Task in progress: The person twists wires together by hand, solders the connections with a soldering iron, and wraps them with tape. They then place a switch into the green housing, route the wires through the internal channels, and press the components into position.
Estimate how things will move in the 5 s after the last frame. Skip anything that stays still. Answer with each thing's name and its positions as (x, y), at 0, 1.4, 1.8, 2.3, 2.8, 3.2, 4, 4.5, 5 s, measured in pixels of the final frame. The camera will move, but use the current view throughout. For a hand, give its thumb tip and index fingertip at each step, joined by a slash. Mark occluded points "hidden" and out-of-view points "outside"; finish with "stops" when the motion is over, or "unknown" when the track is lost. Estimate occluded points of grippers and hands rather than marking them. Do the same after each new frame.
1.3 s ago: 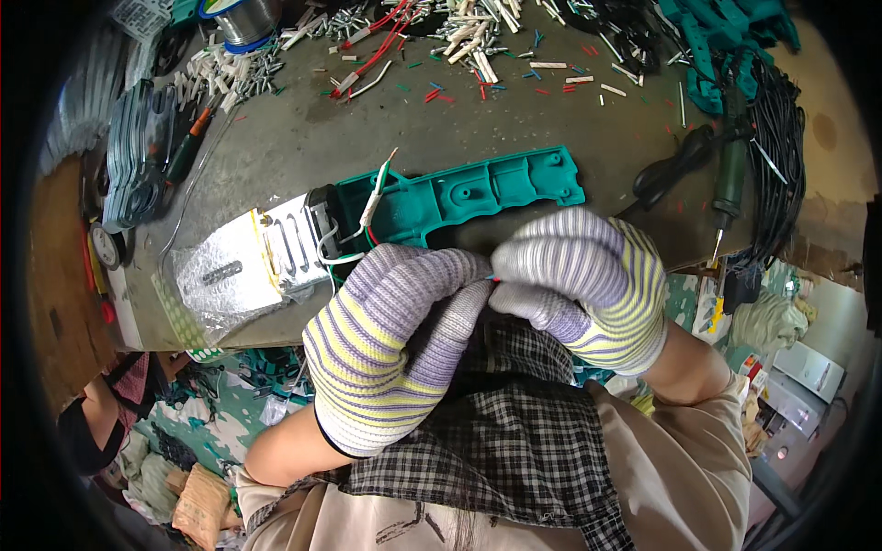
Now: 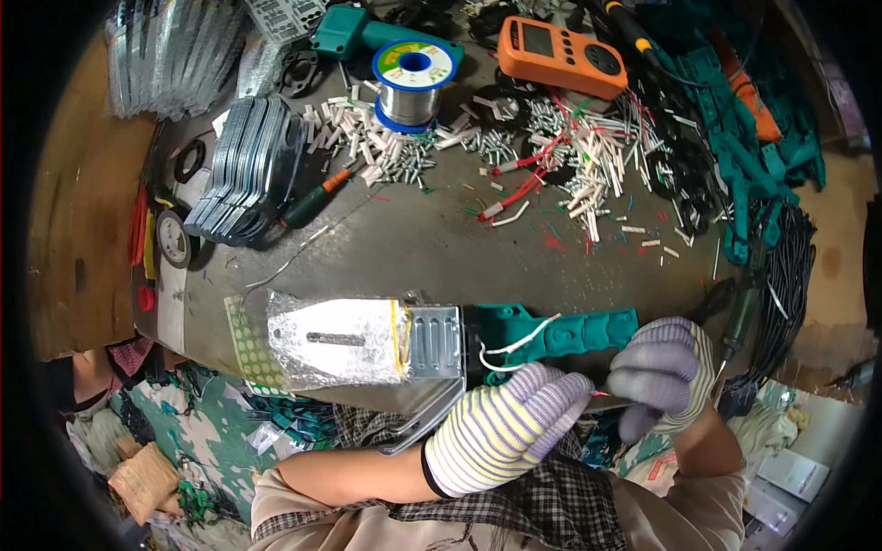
green tool housing with metal heating plate and wires: (455, 342) (464, 332) (475, 330) (473, 332) (470, 333) (468, 327) (465, 297) (472, 286) (447, 302)
small white insulating sleeve: hidden (603, 351) (590, 372) (595, 374) hidden hidden (574, 326) (570, 322) (530, 337)
left hand: (570, 412)/(579, 386) (558, 396)/(564, 381) (562, 395)/(569, 380) (563, 394)/(570, 379) (550, 394)/(562, 359) (535, 393)/(546, 341) (563, 341)/(573, 324) (559, 339)/(573, 313) (534, 359)/(541, 334)
right hand: (592, 424)/(613, 382) (624, 353)/(614, 335) (613, 370)/(603, 357) (614, 378)/(617, 370) (605, 385)/(602, 371) (580, 399)/(574, 377) (617, 325)/(614, 317) (601, 349)/(610, 325) (680, 181)/(686, 164)

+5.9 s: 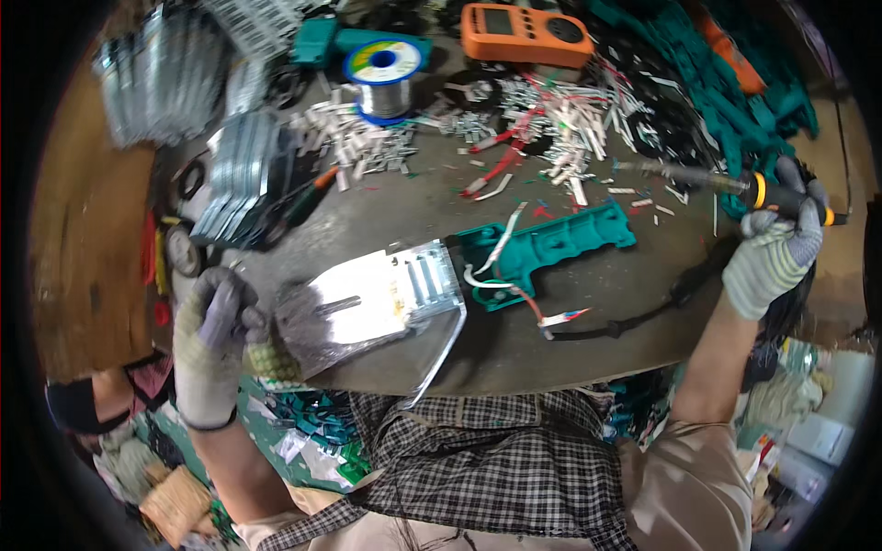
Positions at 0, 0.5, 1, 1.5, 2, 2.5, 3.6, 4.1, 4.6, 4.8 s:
black and yellow soldering iron: (758, 191) (669, 205) (656, 202) (653, 203) (654, 202) (708, 230) (696, 253) (692, 237) (650, 230) (648, 231)
strand of solder wire: hidden (481, 194) (479, 161) (488, 162) (478, 155) (488, 176) (546, 224) (470, 202) (488, 224) (499, 224)
left hand: (240, 285)/(240, 275) (476, 174)/(467, 171) (471, 183)/(461, 169) (480, 192)/(465, 175) (474, 184)/(461, 167) (505, 219)/(466, 210) (547, 297)/(518, 264) (474, 269)/(446, 243) (477, 284)/(446, 256) (485, 292)/(455, 260)
right hand: (805, 194)/(802, 172) (733, 194)/(721, 179) (724, 198)/(718, 172) (722, 197)/(715, 172) (723, 191)/(713, 172) (768, 216)/(756, 192) (758, 217)/(746, 198) (756, 214)/(742, 197) (724, 188)/(708, 170) (721, 188)/(706, 172)

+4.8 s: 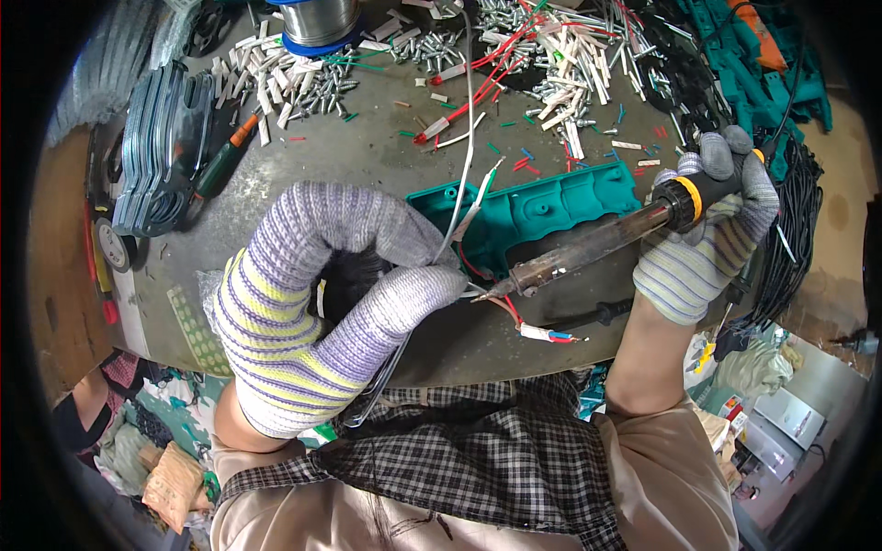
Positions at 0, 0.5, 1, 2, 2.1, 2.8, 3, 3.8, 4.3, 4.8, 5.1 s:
green tool housing with metal heating plate and wires: (462, 227) (462, 227) (462, 227) (400, 260) (400, 254) (388, 336) (393, 331) (395, 286) (395, 284) (400, 279) (407, 276)
black and yellow soldering iron: (670, 208) (667, 207) (662, 197) (742, 89) (699, 20) outside outside hidden hidden hidden hidden
strand of solder wire: (462, 186) (472, 185) (437, 165) hidden hidden hidden hidden hidden hidden hidden hidden
left hand: (439, 293)/(390, 251) (447, 297)/(399, 262) (404, 258)/(370, 225) (385, 319)/(325, 219) (382, 320)/(335, 223) (330, 366)/(291, 331) (347, 365)/(310, 323) (418, 368)/(410, 340) (415, 376)/(418, 350) (415, 372)/(417, 348) (416, 367)/(421, 343)
right hand: (753, 165)/(737, 141) (747, 159)/(733, 139) (746, 153)/(725, 129) (847, 194)/(825, 143) (788, 70)/(783, 36) outside outside (544, 367)/(553, 346) (553, 374)/(543, 357) (542, 365)/(563, 348) (515, 363)/(522, 346)

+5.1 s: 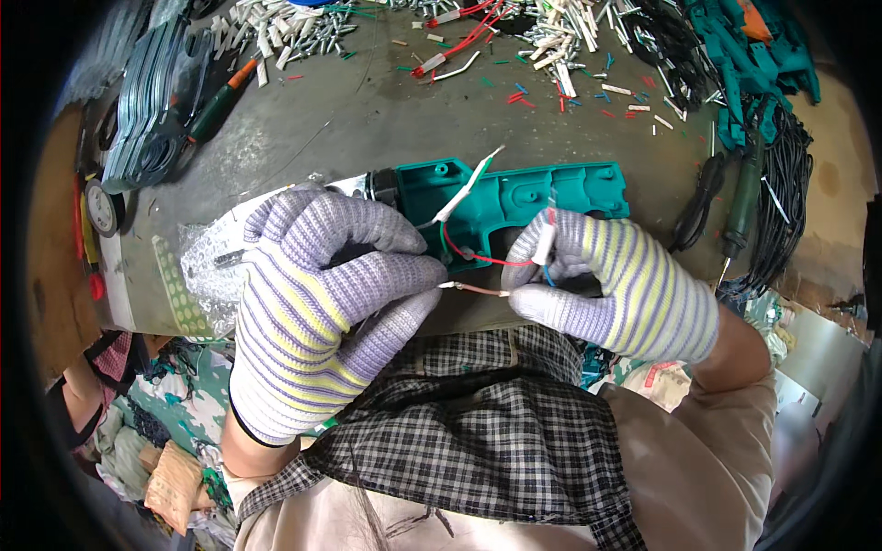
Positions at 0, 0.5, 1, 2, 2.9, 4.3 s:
green tool housing with metal heating plate and wires: (400, 200) (392, 200) (392, 201) (377, 238) (370, 235) (350, 257)
left hand: (411, 302)/(416, 271) (411, 307)/(416, 277) (423, 312)/(422, 283) (369, 315)/(323, 257) (352, 267)/(334, 242) (337, 362)/(325, 309)
right hand: (517, 292)/(523, 275) (504, 293)/(496, 265) (495, 289)/(486, 266) (615, 267)/(622, 157) outside (679, 253)/(650, 217)

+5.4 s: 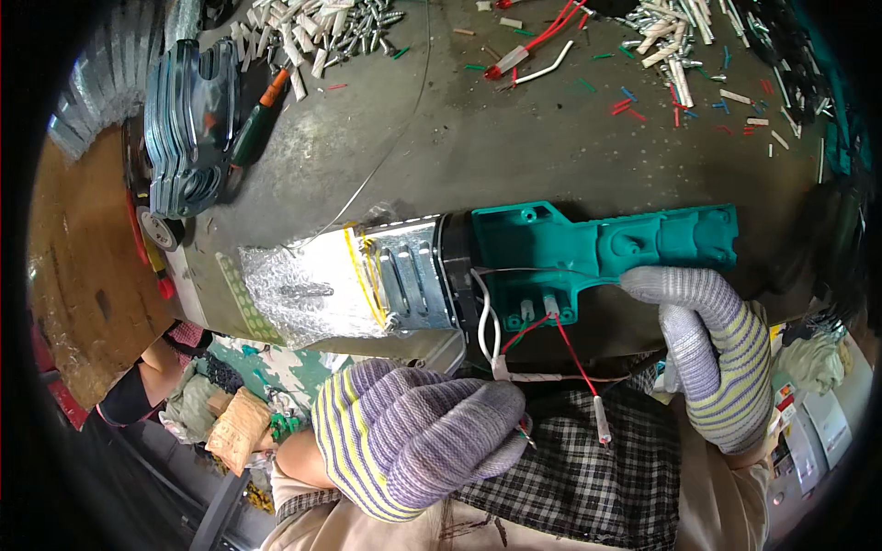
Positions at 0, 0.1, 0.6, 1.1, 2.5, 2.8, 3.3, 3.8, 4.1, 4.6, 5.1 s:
green tool housing with metal heating plate and wires: (466, 269) (462, 269) (459, 272) (452, 278) (472, 301) (461, 298) (451, 284) (476, 317) (474, 328) (465, 245) (486, 231)
boxy metal and white thermostat switch: hidden hidden hidden hidden hidden (689, 287) (656, 315) (621, 326) (586, 257) (571, 220) (560, 244)
left hand: (492, 419)/(497, 404) (502, 429)/(498, 408) (500, 449)/(468, 432) (463, 405)/(481, 398) (476, 364)/(514, 193) (477, 358)/(495, 198) (480, 383)/(505, 190) (478, 409)/(554, 199) (492, 415)/(547, 127) (496, 345)/(494, 333) (489, 330)/(501, 286)
right hand: (658, 312)/(627, 296) (639, 317)/(607, 300) (631, 318)/(596, 307) (565, 281)/(540, 257) (645, 287)/(618, 242) (675, 277)/(641, 214) (612, 319)/(580, 272) (572, 324)/(555, 275) (570, 309)/(551, 195) (548, 269)/(561, 154) (547, 263)/(548, 185)

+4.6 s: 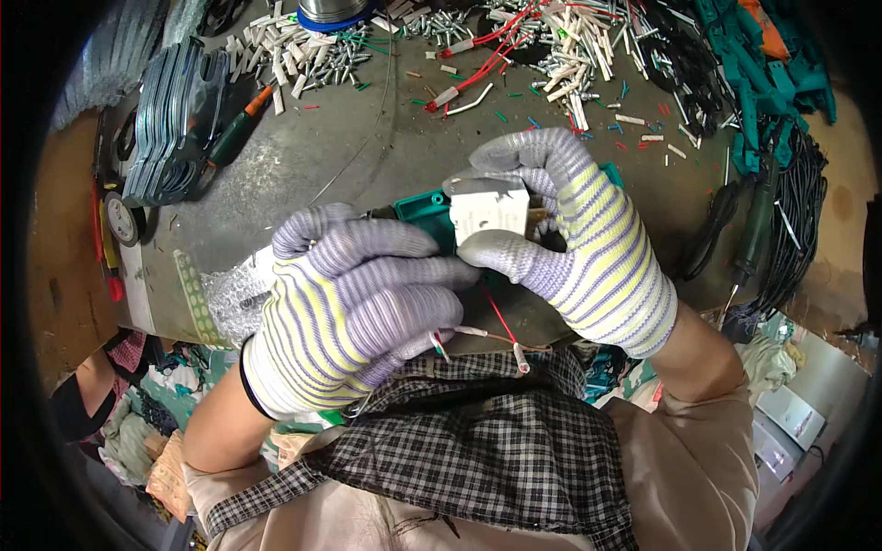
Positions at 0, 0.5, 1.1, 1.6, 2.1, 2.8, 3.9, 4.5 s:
green tool housing with metal heating plate and wires: (411, 220) (425, 217) (410, 251) (412, 255) (412, 253) (417, 259) (399, 262) (399, 262)
black and yellow soldering iron: hidden hidden hidden hidden hidden hidden outside (703, 202)
boxy metal and white thermostat switch: (491, 211) (483, 233) (451, 267) (460, 277) (468, 258) (480, 230) (449, 236) (449, 236)
left hand: (434, 324)/(432, 306) (427, 315)/(436, 272) (421, 316)/(416, 284) (460, 382)/(430, 289) (446, 386)/(426, 284) (428, 341)/(414, 255) (233, 252)/(220, 209) unknown
right hand: (475, 251)/(483, 162) (473, 252)/(473, 185) (489, 267)/(437, 235) (497, 278)/(444, 239) (469, 281)/(451, 247) (522, 273)/(488, 228) outside (796, 236)/(777, 197)

